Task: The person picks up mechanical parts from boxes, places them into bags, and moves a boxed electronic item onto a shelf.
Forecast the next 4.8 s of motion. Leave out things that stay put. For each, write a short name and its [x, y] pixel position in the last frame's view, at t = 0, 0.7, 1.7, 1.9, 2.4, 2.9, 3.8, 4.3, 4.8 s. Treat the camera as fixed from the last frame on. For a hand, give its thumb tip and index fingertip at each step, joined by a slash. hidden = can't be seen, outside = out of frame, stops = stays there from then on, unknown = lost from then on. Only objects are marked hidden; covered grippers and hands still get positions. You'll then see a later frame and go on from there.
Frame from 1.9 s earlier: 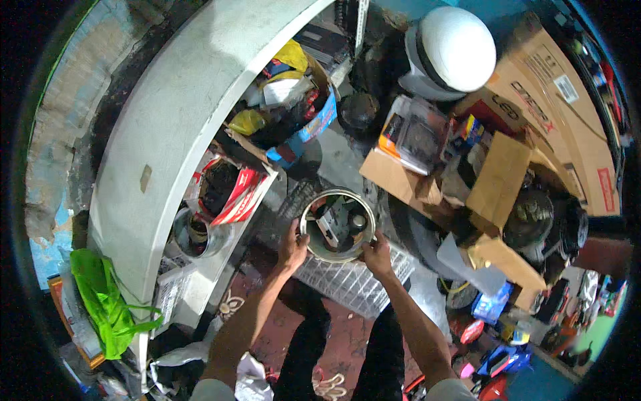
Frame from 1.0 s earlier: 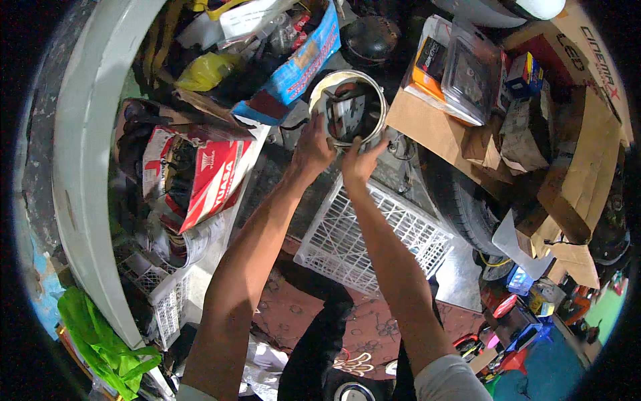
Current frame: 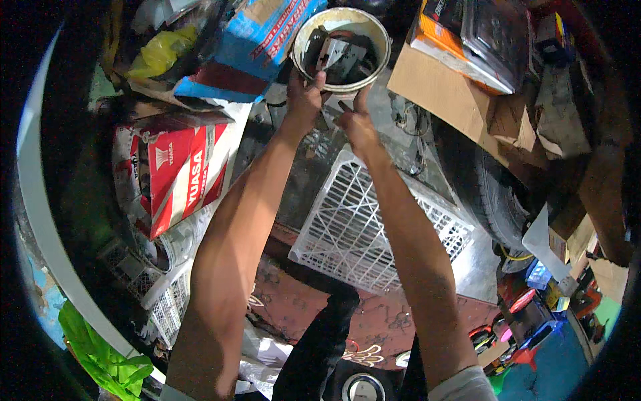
small white bucket of parts: [340, 50] [326, 52] [326, 52] [326, 52] [326, 52] [326, 52] hidden hidden hidden
left hand: [327, 78]/[311, 59] [274, 334]/[270, 314] outside [464, 392]/[454, 393] [526, 365]/[526, 356] [523, 378]/[526, 368] [500, 342]/[511, 333] [500, 336]/[505, 333] [493, 335]/[497, 333]
right hand: [341, 116]/[361, 87] [396, 334]/[405, 320] outside outside outside [495, 395]/[495, 389] [476, 355]/[473, 353] [487, 335]/[485, 335] [485, 333]/[481, 334]

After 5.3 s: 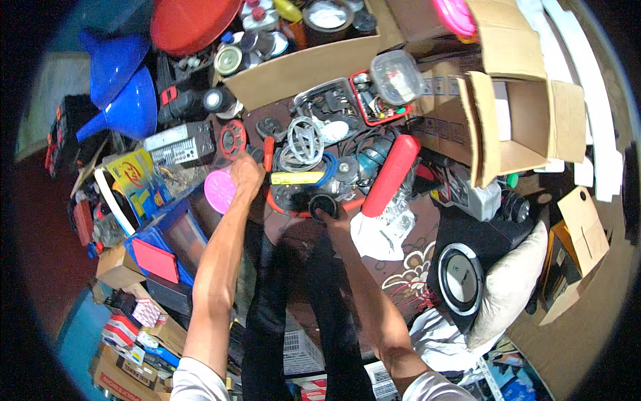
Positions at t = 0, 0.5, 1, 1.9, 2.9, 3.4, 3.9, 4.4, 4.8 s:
small black round part with silver ring: [322, 208] [368, 218] [514, 211] [507, 107] hidden hidden hidden hidden hidden
dark gray cylindrical part: [253, 157] [282, 198] [381, 224] [467, 140] [479, 109] hidden hidden hidden hidden
red round speaker part: [233, 138] [233, 138] [233, 138] [233, 138] [233, 138] [233, 138] [233, 138] [235, 143] [290, 162]
left hand: [259, 165]/[246, 158] [268, 215]/[274, 201] [396, 267]/[402, 196] [494, 160]/[482, 111] [455, 182]/[474, 155] [276, 242]/[261, 222] [239, 170]/[229, 153] [223, 161]/[212, 151] [273, 170]/[260, 138]
right hand: [319, 212]/[326, 201] [360, 220]/[358, 205] [510, 214]/[505, 199] [511, 136]/[495, 126] [506, 132]/[507, 114] [305, 233]/[304, 210] [259, 152]/[263, 144] [244, 153]/[252, 157] [322, 179]/[326, 172]

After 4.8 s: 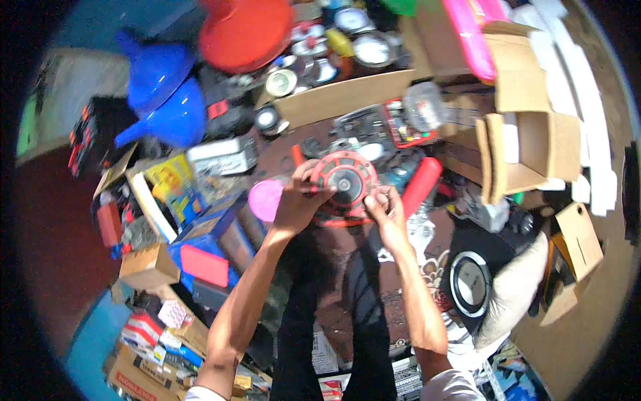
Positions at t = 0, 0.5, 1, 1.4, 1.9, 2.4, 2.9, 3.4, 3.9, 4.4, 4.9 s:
red round speaker part: [344, 183] [517, 165] [495, 146] hidden hidden hidden hidden hidden hidden hidden [489, 141]
black round part with metal top: [311, 149] [311, 149] [311, 149] [311, 149] [311, 149] [311, 150] [332, 142] [382, 163] [372, 184] [420, 199] [505, 177]
black ribbed part: hidden hidden hidden hidden hidden hidden [311, 181] [311, 181] [327, 174] [325, 193] [471, 213]
left hand: [332, 190]/[319, 162] [515, 168]/[514, 149] [490, 175]/[496, 161] [367, 252]/[370, 242] [309, 216]/[305, 204] [302, 174]/[300, 170] [303, 170]/[306, 164] [326, 174]/[324, 168] [323, 178]/[314, 162] [303, 197]/[281, 189] [404, 213]/[399, 206]
right hand: [370, 198]/[371, 192] [525, 170]/[521, 161] [498, 167]/[498, 157] [418, 233]/[415, 226] [350, 213]/[351, 202] [324, 166]/[323, 149] [333, 149]/[344, 138] [388, 170]/[392, 167] [379, 193]/[370, 188] [433, 212]/[422, 206] [513, 183]/[506, 178]

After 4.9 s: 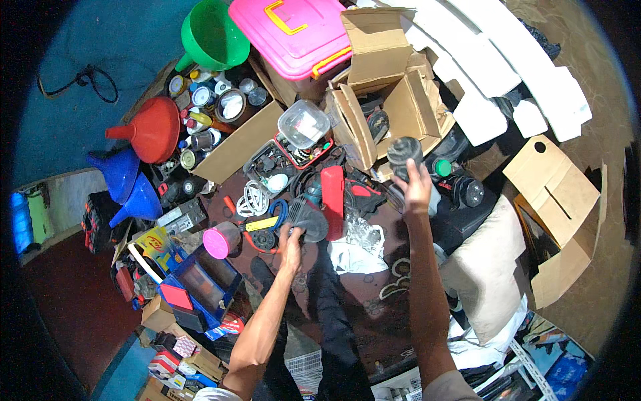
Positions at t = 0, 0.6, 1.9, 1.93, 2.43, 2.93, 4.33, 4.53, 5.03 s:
black ribbed part: [306, 220] [389, 176] hidden hidden hidden hidden hidden hidden hidden
black round device with blue label and cord: [263, 239] [263, 239] [263, 239] [263, 239] [268, 235] [272, 236] [297, 242] [306, 237] [318, 239]
left hand: [299, 229]/[300, 225] [343, 207]/[337, 186] [255, 229]/[257, 226] [255, 238]/[256, 235] [260, 243]/[253, 233] [264, 243]/[257, 230] [281, 235]/[286, 230] [291, 239]/[292, 227] [306, 241]/[304, 225]
right hand: [412, 160]/[408, 157] [390, 186]/[376, 176] [323, 244]/[317, 240] [316, 251]/[311, 247] [266, 246]/[274, 238] [269, 244]/[281, 233] [296, 263]/[297, 245] [304, 254]/[313, 238] [319, 246]/[316, 242]

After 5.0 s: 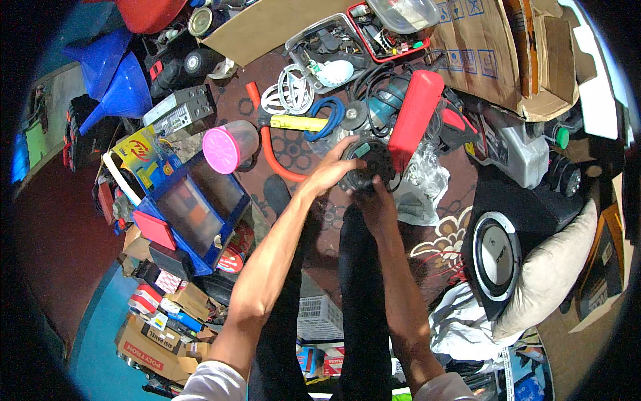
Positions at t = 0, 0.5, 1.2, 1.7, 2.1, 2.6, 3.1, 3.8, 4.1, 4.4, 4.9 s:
black round device with blue label and cord: [367, 165] [381, 166] [523, 101] [471, 44] [470, 54] stops
white and yellow cardboard box: [543, 55] [543, 55] [541, 30] [529, 29] [519, 31] [515, 38] hidden [402, 308] [397, 279] [403, 262] [397, 261]
left hand: [362, 166]/[360, 140] [377, 168]/[362, 134] [538, 59]/[511, 29] [516, 52]/[506, 21] [521, 55]/[498, 48] [517, 43]/[495, 42] unknown
right hand: [378, 178]/[370, 169] [402, 182]/[415, 172] [570, 114]/[581, 114] [504, 56]/[516, 52] [564, 73]/[576, 70] [575, 81]/[572, 75] unknown

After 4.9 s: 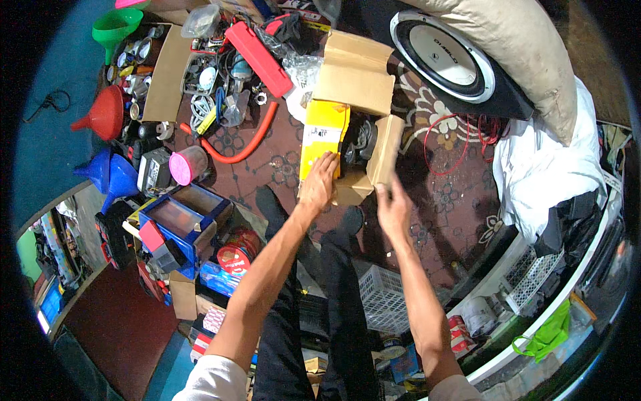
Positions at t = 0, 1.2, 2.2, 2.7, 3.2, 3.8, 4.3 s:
white and yellow cardboard box: [349, 142] [352, 140] [359, 145] [351, 148] [353, 144] [348, 147] [343, 180]
left hand: [335, 175]/[339, 158] [328, 177]/[311, 171] [324, 164]/[310, 152] [307, 165]/[303, 157] [331, 166]/[302, 167] [341, 174]/[336, 175] [301, 220]/[317, 212]
right hand: [385, 184]/[391, 171] [397, 176]/[392, 167] [422, 139]/[405, 130] [375, 201]/[378, 168] [374, 201]/[371, 173] [366, 109]/[375, 112] [352, 151]/[362, 136]

